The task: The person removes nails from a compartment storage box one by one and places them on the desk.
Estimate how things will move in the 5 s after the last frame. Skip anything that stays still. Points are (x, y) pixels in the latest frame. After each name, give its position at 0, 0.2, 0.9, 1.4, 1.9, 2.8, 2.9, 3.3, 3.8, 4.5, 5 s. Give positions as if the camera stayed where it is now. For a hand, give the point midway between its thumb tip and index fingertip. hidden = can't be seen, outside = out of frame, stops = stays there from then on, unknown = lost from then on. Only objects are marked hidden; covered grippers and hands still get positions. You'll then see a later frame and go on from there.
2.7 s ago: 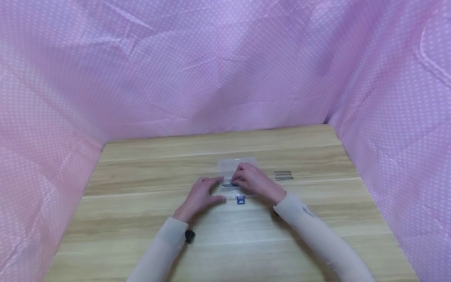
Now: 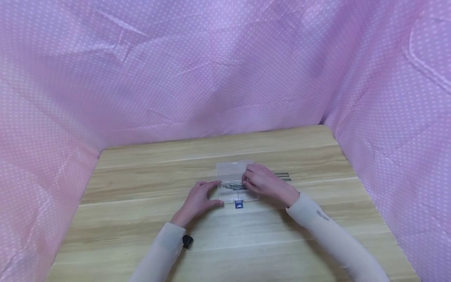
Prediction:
dark metal nail: (240, 183) (242, 183) (259, 181) (270, 181) (278, 183) (283, 184) stops
right hand: (243, 184) (247, 183) (265, 181) (278, 181) (285, 182) (289, 183) (289, 183) (289, 184) (289, 180) (276, 176) (259, 178)

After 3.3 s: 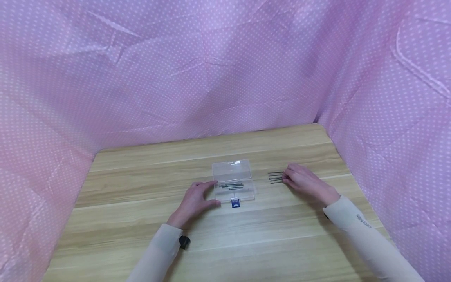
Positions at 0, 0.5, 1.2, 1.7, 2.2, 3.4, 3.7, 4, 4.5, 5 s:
right hand: (284, 182) (284, 179) (271, 175) (255, 177) (241, 182) (235, 187) stops

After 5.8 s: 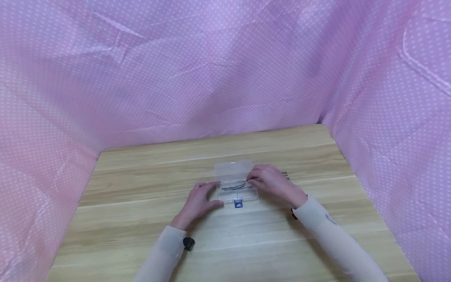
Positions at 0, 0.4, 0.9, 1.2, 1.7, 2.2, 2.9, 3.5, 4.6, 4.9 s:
dark metal nail: (242, 182) (250, 180) (258, 178) (263, 179) (271, 182) (278, 184) (281, 187) stops
right hand: (247, 184) (255, 181) (264, 180) (270, 180) (279, 183) (284, 186) (286, 188) (285, 188) (286, 181) (279, 178)

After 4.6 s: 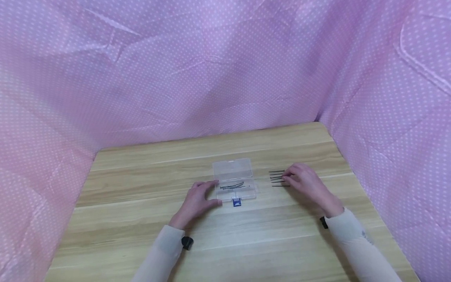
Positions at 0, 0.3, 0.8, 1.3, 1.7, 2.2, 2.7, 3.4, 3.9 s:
right hand: (284, 179) (277, 176) (257, 180) (241, 185) (235, 187) stops

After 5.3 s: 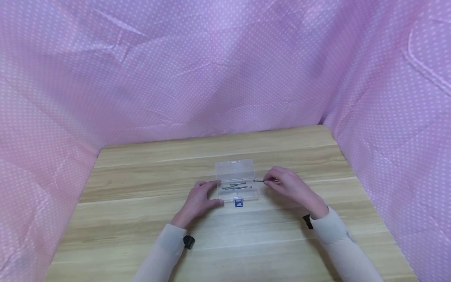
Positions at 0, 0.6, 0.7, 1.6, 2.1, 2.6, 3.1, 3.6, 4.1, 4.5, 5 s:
dark metal nail: (260, 181) (273, 184) (274, 186) (283, 192) (284, 193) (284, 194) (284, 194) (284, 194) hidden hidden hidden
right hand: (264, 184) (279, 187) (280, 188) (287, 194) (288, 194) (289, 191) (284, 184) (266, 181) (248, 184) (243, 186) (241, 188)

